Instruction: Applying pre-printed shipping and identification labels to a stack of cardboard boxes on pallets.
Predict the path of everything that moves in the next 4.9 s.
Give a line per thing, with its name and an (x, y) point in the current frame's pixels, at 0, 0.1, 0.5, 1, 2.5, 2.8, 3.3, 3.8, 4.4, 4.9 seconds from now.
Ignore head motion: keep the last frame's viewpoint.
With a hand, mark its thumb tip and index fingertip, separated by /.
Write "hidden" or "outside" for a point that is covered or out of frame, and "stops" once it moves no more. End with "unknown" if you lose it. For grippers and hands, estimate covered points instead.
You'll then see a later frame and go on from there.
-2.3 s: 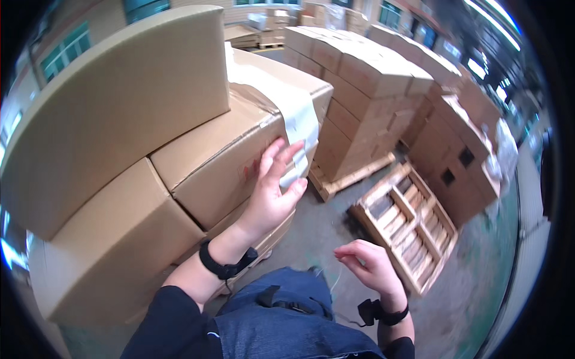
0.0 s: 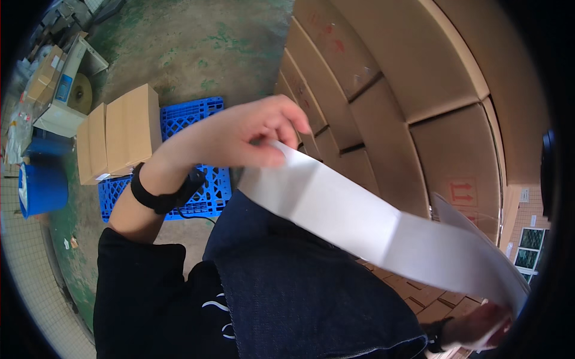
long white label backing strip: (377, 229) (355, 207) (209, 145) (233, 53) outside outside outside outside outside (414, 7)
white printed label: hidden hidden hidden hidden hidden hidden outside outside (427, 0) (434, 8)
left hand: (292, 167)/(312, 138) (254, 141)/(270, 125) (190, 193)/(202, 184) (197, 61)/(199, 62) outside outside outside outside (434, 8)/(435, 13) (440, 18)/(441, 21)

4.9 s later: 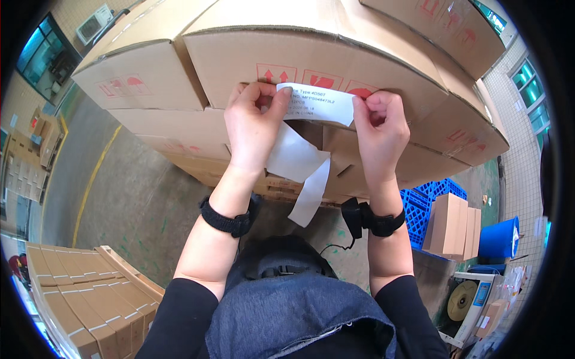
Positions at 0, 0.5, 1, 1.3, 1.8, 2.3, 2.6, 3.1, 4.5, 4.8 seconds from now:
long white label backing strip: (298, 163) (225, 207) (202, 233) (217, 258) (263, 249) (291, 244) (370, 286) (410, 221) (439, 248) (276, 301)
white printed label: hidden hidden (258, 231) (252, 226) (284, 227) (344, 224) (429, 205) (458, 166) (460, 147) (460, 147)
left hand: (287, 93)/(273, 94) (226, 154)/(220, 116) (152, 184)/(152, 136) (247, 218)/(253, 213) (286, 232)/(288, 226) (284, 237)/(291, 218) (397, 252)/(405, 217) (443, 159)/(438, 151) (458, 196)/(444, 168) (148, 325)/(211, 283)
right hand: (359, 99)/(372, 101) (234, 140)/(228, 134) (272, 207)/(259, 195) (269, 224)/(273, 198) (296, 235)/(297, 227) (362, 224)/(354, 223) (422, 235)/(429, 221) (467, 163)/(471, 152) (383, 207)/(365, 194) (303, 252)/(272, 240)

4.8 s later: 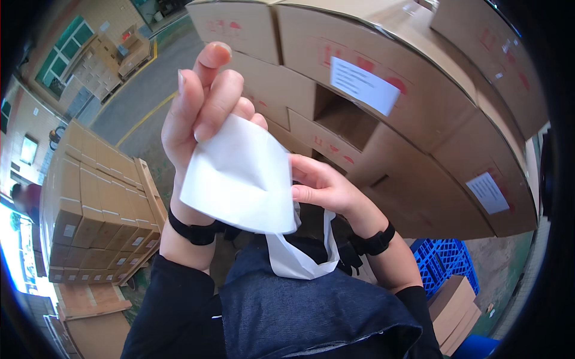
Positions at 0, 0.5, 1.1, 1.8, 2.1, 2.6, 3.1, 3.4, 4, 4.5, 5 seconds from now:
long white label backing strip: (243, 180) (186, 127) (182, 85) (192, 77) (194, 81) (182, 74) (162, 75) (154, 75) (144, 104) (155, 84) (156, 75)
white printed label: hidden (191, 124) (240, 82) (227, 39) (234, 38) (237, 33) stops
white printed label: hidden hidden hidden hidden hidden hidden hidden hidden (155, 123) (163, 97) (161, 87)
left hand: (168, 72)/(218, 46) (183, 102)/(214, 87) (161, 77)/(165, 81) (219, 34)/(223, 42) (229, 34)/(229, 39) (198, 51)/(197, 55) (149, 30)/(153, 37) (148, 33)/(151, 42) (121, 56)/(126, 60) (135, 42)/(139, 46) (145, 38)/(149, 42)
right hand: (295, 185)/(277, 165) (212, 123)/(210, 113) (267, 67)/(269, 70) (248, 38)/(246, 21) (253, 37)/(249, 22) (228, 51)/(225, 46) (196, 112)/(199, 114) (194, 111)/(205, 100) (224, 170)/(237, 162) (248, 189)/(265, 195) (233, 145)/(247, 146)

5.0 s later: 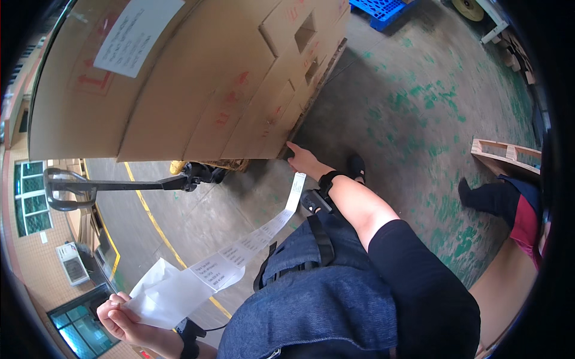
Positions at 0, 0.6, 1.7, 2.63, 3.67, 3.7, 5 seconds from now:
long white label backing strip: (189, 285) (167, 303) (278, 186) (268, 170) (286, 154) (285, 155) (255, 252)
white printed label: (214, 272) (222, 280) (329, 136) (247, 122) (241, 112) (240, 114) (235, 109)
left hand: (107, 312)/(116, 305) (81, 320)/(69, 299) (264, 209)/(256, 184) (240, 131)/(238, 132) (230, 132)/(232, 139) (231, 136)/(232, 142) (157, 279)/(91, 246)
right hand: (287, 162)/(285, 146) (235, 246)/(236, 241) (341, 121)/(335, 125) (263, 104)/(263, 100) (253, 94)/(259, 94) (252, 94)/(259, 94) (310, 180)/(300, 178)

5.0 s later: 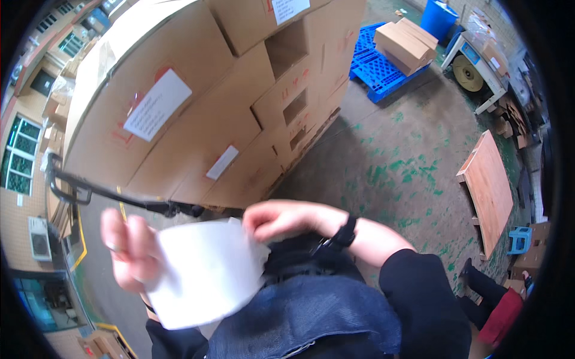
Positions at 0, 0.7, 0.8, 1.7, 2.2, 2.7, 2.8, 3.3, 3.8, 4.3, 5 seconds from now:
long white label backing strip: (205, 269) (287, 204) (290, 188) (300, 150) (300, 149) (289, 160) (290, 161) (291, 169) (321, 130) (374, 135) (432, 114)
white printed label: hidden (316, 178) (315, 158) (323, 82) (311, 91) (302, 86) stops
left hand: (151, 261)/(120, 236) (284, 197)/(291, 189) (293, 178)/(295, 174) (291, 151)/(291, 126) (296, 151)/(283, 127) (286, 164)/(277, 140) (284, 166)/(277, 140) (282, 176)/(281, 157) (310, 129)/(317, 105) (349, 114)/(364, 76) (436, 81)/(427, 83)
right hand: (258, 235)/(253, 232) (310, 164)/(306, 162) (312, 158)/(308, 147) (328, 117)/(326, 110) (308, 104)/(304, 102) (299, 95)/(295, 94) (297, 95)/(294, 94) (295, 107)/(290, 105) (322, 156)/(306, 163) (341, 142)/(325, 129) (437, 109)/(432, 109)

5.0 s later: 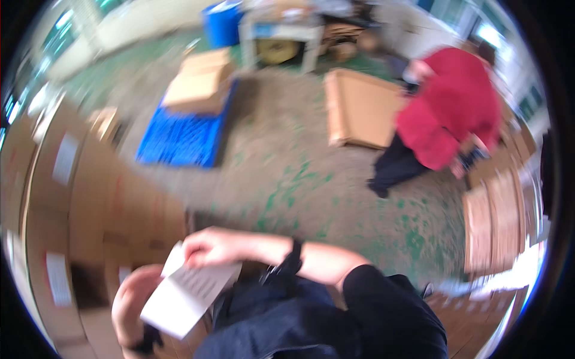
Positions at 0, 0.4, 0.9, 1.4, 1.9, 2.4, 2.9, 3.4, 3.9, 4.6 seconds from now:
long white label backing strip: (180, 301) (174, 244) (158, 223) (165, 213) (160, 209) (158, 203) (163, 219) (97, 226) (79, 208) (87, 277)
white printed label: (202, 281) (140, 218) (147, 167) (124, 174) (123, 185) (122, 185) (121, 184) (121, 184) (121, 184) hidden
left hand: (144, 292)/(154, 268) (170, 223)/(176, 221) (154, 239)/(146, 229) (143, 195)/(140, 199) (131, 202)/(132, 207) (129, 203)/(134, 209) (164, 217)/(160, 214) (66, 228)/(52, 230) (42, 207)/(41, 207) (57, 274)/(50, 263)
right hand: (193, 262)/(192, 259) (173, 214)/(170, 208) (166, 149)/(165, 153) (140, 173)/(131, 168) (133, 176)/(136, 175) (131, 176)/(134, 174) (148, 192)/(146, 198) (107, 197)/(104, 212) (63, 196)/(57, 200) (77, 247)/(69, 254)

